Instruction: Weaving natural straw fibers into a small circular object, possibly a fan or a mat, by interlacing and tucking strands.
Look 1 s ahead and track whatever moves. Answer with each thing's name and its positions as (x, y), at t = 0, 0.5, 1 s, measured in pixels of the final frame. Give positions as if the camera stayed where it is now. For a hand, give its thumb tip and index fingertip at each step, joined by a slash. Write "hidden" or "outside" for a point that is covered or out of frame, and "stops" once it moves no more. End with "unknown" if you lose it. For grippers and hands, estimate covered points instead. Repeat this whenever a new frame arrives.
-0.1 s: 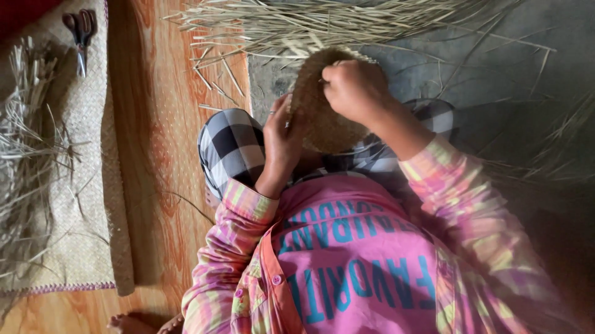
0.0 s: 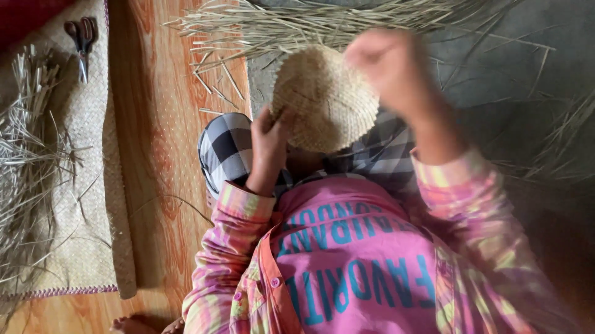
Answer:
small round woven straw basket: (324, 98) (329, 98) (313, 95)
right hand: (349, 55)/(346, 60) (425, 67)/(429, 56) (394, 52)/(392, 49)

